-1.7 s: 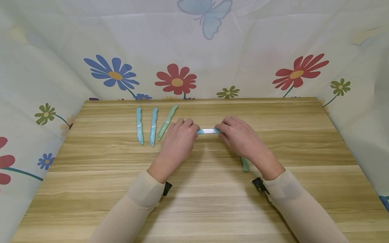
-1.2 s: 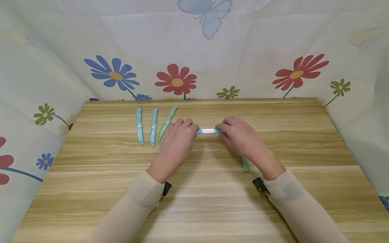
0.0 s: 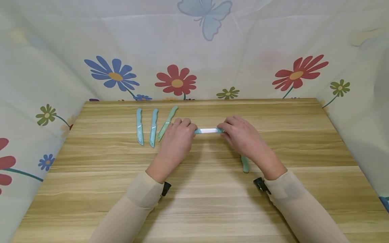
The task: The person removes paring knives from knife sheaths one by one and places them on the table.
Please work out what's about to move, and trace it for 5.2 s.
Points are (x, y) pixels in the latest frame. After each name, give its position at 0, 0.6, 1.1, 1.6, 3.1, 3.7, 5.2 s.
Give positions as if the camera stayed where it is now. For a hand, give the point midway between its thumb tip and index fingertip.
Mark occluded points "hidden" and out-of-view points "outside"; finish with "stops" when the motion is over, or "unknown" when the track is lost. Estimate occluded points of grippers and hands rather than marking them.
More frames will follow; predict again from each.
blue-handled paring knife: (199, 131) (198, 133) (196, 132) (194, 129) (215, 142) (223, 147) (228, 150)
blue knife sheath: (219, 130) (220, 130) (222, 129) (227, 127) (237, 134) (233, 142) (232, 152)
left hand: (191, 132) (190, 132) (188, 131) (186, 130) (206, 139) (212, 145) (215, 145)
right hand: (215, 132) (216, 132) (218, 130) (223, 127) (230, 132) (227, 140) (227, 140)

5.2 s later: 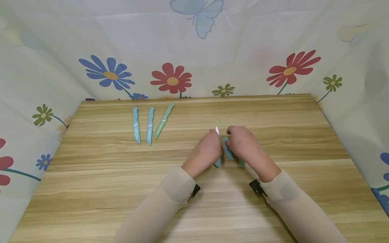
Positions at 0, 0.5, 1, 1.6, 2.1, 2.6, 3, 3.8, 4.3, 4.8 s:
blue-handled paring knife: (219, 145) (223, 149) (223, 155) stops
green paring knife in sheath: (164, 121) (164, 121) (164, 121) (164, 121) (164, 121) (164, 121) (164, 121) hidden hidden (171, 124)
left hand: (211, 142) (212, 141) (212, 139) (208, 135) (196, 130) (178, 118) (169, 109) stops
right hand: (223, 137) (224, 135) (224, 135) (217, 131) (212, 132) (206, 133) (202, 135) stops

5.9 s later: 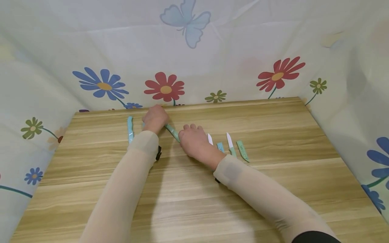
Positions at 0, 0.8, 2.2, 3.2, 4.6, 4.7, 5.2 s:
green paring knife in sheath: (172, 131) (177, 122) (188, 125) (188, 129) (193, 128) (192, 128) (188, 125)
left hand: (161, 119) (163, 111) (169, 122) (171, 130) (187, 129) stops
right hand: (180, 142) (190, 134) (206, 131) stops

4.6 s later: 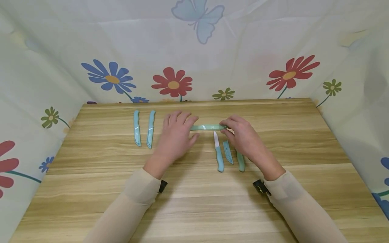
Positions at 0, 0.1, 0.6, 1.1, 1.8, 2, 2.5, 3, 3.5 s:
right hand: (216, 129) (216, 129) (216, 129) (216, 130) (205, 128) (204, 129) (205, 131) stops

